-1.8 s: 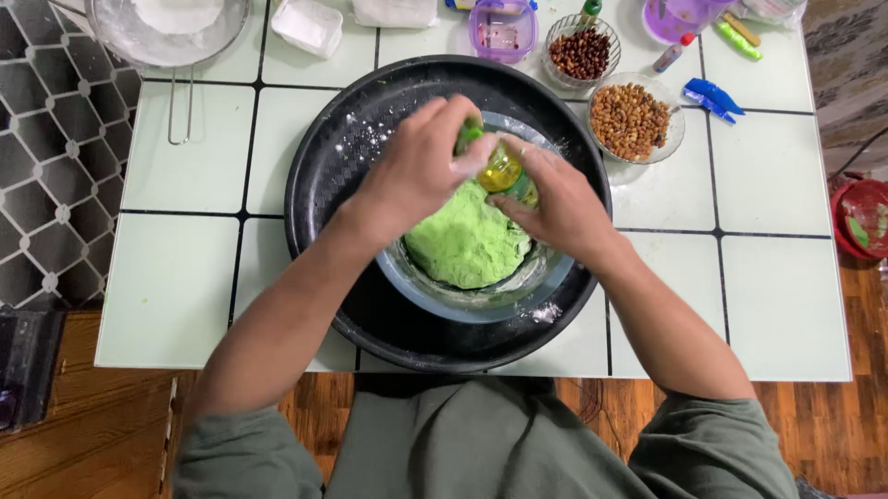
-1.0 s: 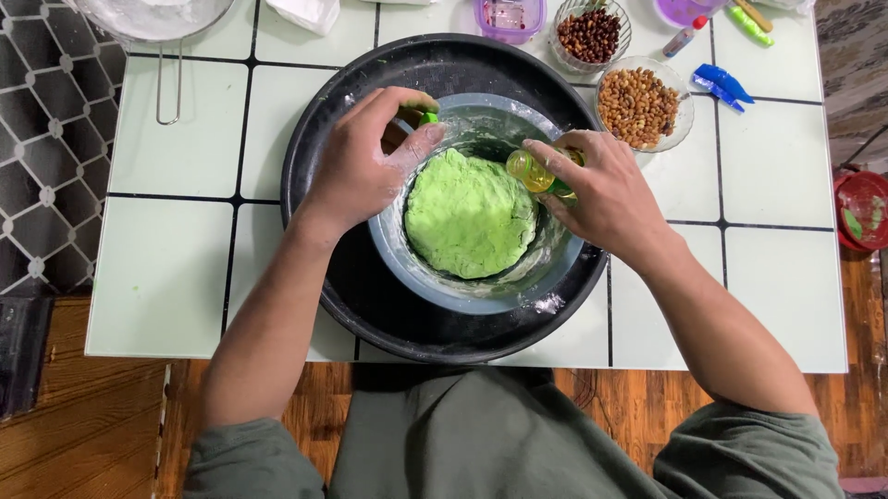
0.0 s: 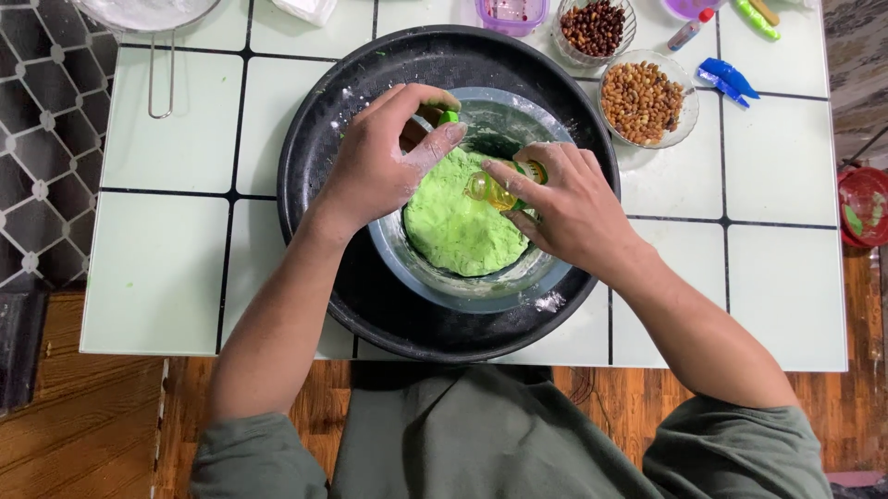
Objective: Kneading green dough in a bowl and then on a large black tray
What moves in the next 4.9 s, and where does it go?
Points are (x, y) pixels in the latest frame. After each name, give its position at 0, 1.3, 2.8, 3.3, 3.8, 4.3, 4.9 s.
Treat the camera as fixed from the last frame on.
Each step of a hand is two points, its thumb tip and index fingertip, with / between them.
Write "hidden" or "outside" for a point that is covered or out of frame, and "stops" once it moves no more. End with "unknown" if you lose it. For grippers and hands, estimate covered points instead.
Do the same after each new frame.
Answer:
small yellow oil bottle: (505, 184) (563, 171) (536, 178) (660, 2) outside outside outside
light green bottle cap: (447, 118) (499, 129) (540, 152) outside outside hidden hidden
left hand: (457, 130)/(456, 112) (507, 146)/(513, 113) (537, 169)/(549, 147) (476, 177)/(491, 128) (460, 185)/(465, 157) (432, 167)/(446, 145) (397, 142)/(402, 108)
right hand: (503, 212)/(487, 166) (556, 203)/(553, 141) (516, 198)/(534, 140) (641, 19)/outside outside (618, 28)/(598, 2) (457, 261)/(447, 211)

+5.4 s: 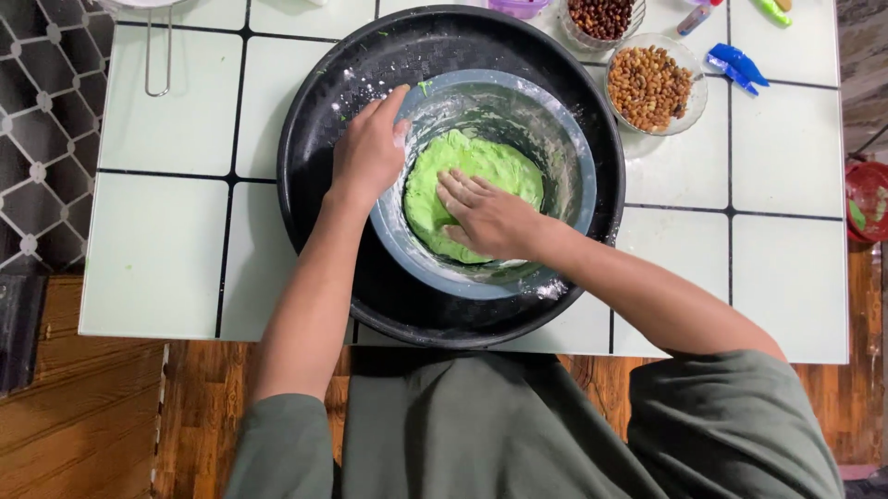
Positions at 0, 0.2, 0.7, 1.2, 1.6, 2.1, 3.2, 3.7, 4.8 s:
green dough: (469, 195) (471, 194) (472, 196) (470, 197) (469, 196) (472, 202) (474, 207) (474, 215) (485, 211)
left hand: (400, 122)/(404, 84) (399, 125)/(405, 84) (400, 124)/(404, 84) (401, 125)/(404, 88) (385, 114)/(363, 73) (223, 387)/(68, 420) (387, 178)/(370, 144) (388, 178)/(375, 143) unknown
right hand: (443, 232)/(436, 183) (467, 249)/(452, 212) (471, 246)/(458, 210) (438, 229)/(436, 177) (463, 237)/(446, 198) (464, 237)/(454, 184) (458, 243)/(439, 169) (463, 240)/(453, 196) (450, 237)/(429, 191)

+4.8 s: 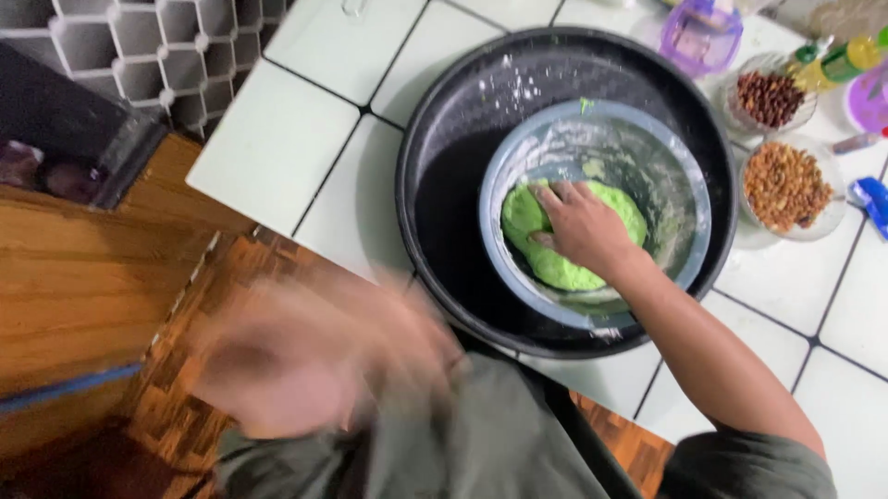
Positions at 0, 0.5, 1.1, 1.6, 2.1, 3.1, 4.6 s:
right hand: (535, 240)/(535, 190) (551, 220)/(539, 197) (543, 245)/(527, 188) (550, 207)/(542, 195) (565, 234)/(551, 197) (568, 238)/(548, 189) (544, 246)/(532, 181)

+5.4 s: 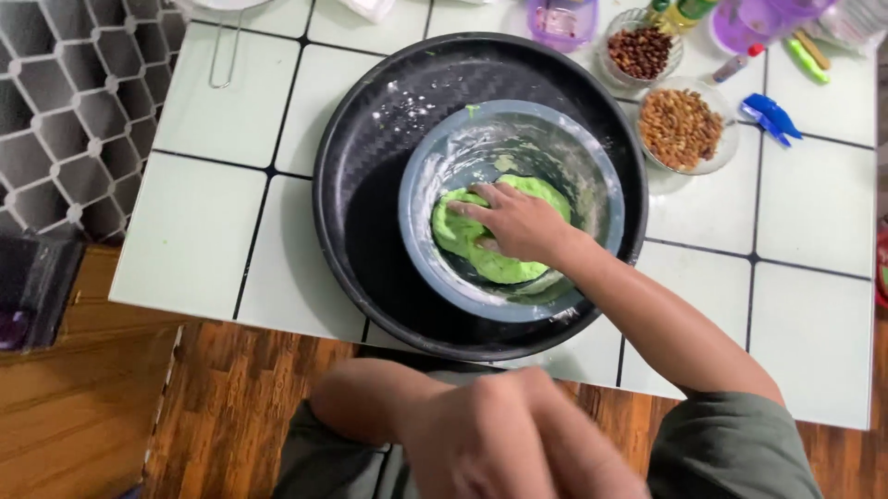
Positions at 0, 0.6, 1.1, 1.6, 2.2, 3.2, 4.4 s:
right hand: (480, 245)/(454, 206) (487, 246)/(459, 205) (482, 245)/(449, 204) (460, 268)/(433, 211) (528, 273)/(488, 232) (519, 243)/(502, 195) (526, 237)/(500, 194)

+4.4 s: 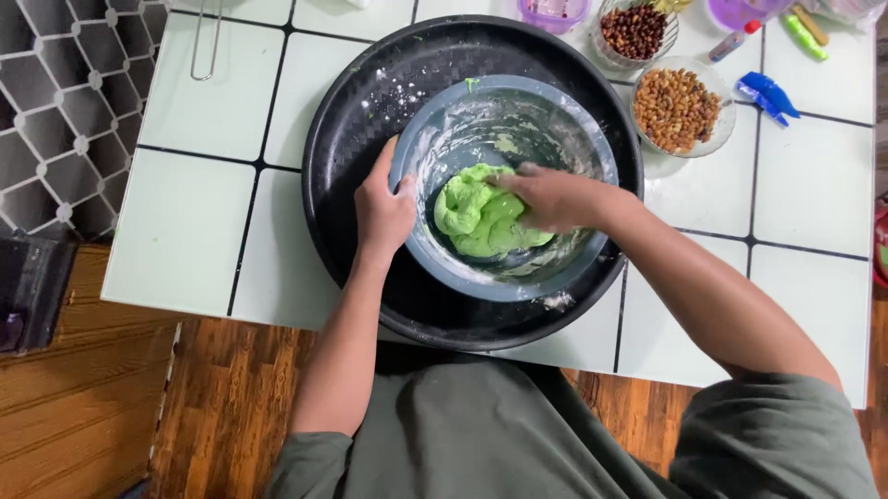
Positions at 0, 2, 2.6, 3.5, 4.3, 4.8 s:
green dough: (486, 211) (452, 218) (462, 214) (464, 213) (469, 175) (463, 240)
blue-gray mixing bowl: (504, 187) (489, 208) (489, 208) (490, 212) (484, 203) (484, 196)
left hand: (408, 173)/(396, 137) (212, 366)/(88, 376) (263, 325)/(201, 290) (390, 196)/(379, 153) (385, 193)/(376, 144) (384, 188)/(374, 138)
right hand: (521, 222)/(494, 178) (474, 255)/(431, 194) (481, 234)/(449, 210) (482, 238)/(469, 190) (490, 216)/(478, 159) (453, 266)/(426, 215)

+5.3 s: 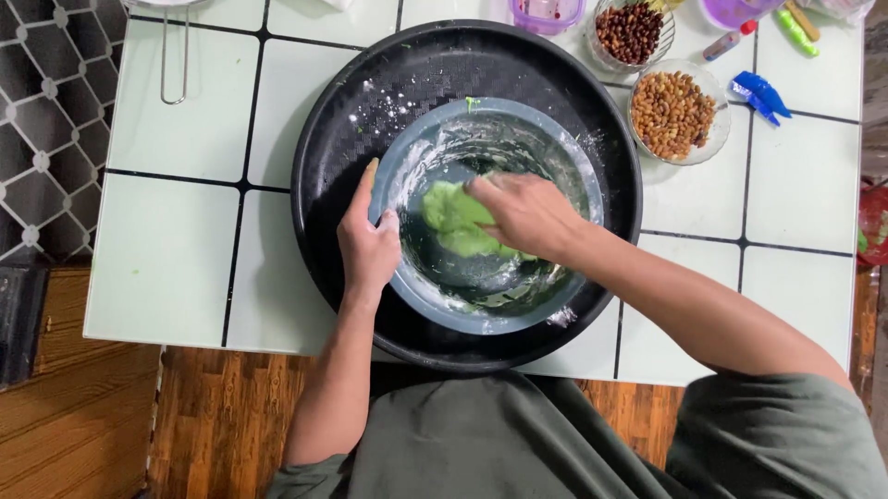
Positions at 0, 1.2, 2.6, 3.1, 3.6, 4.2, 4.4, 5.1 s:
green dough: (466, 219) (502, 215) (483, 224) (457, 222) (479, 207) (477, 226) (471, 218) (484, 229)
right hand: (472, 232)/(473, 202) (521, 249)/(539, 185) (514, 277)/(487, 237) (426, 231)/(415, 207) (496, 256)/(476, 214) (435, 250)/(429, 219) (432, 211)/(420, 180) (479, 292)/(450, 211)

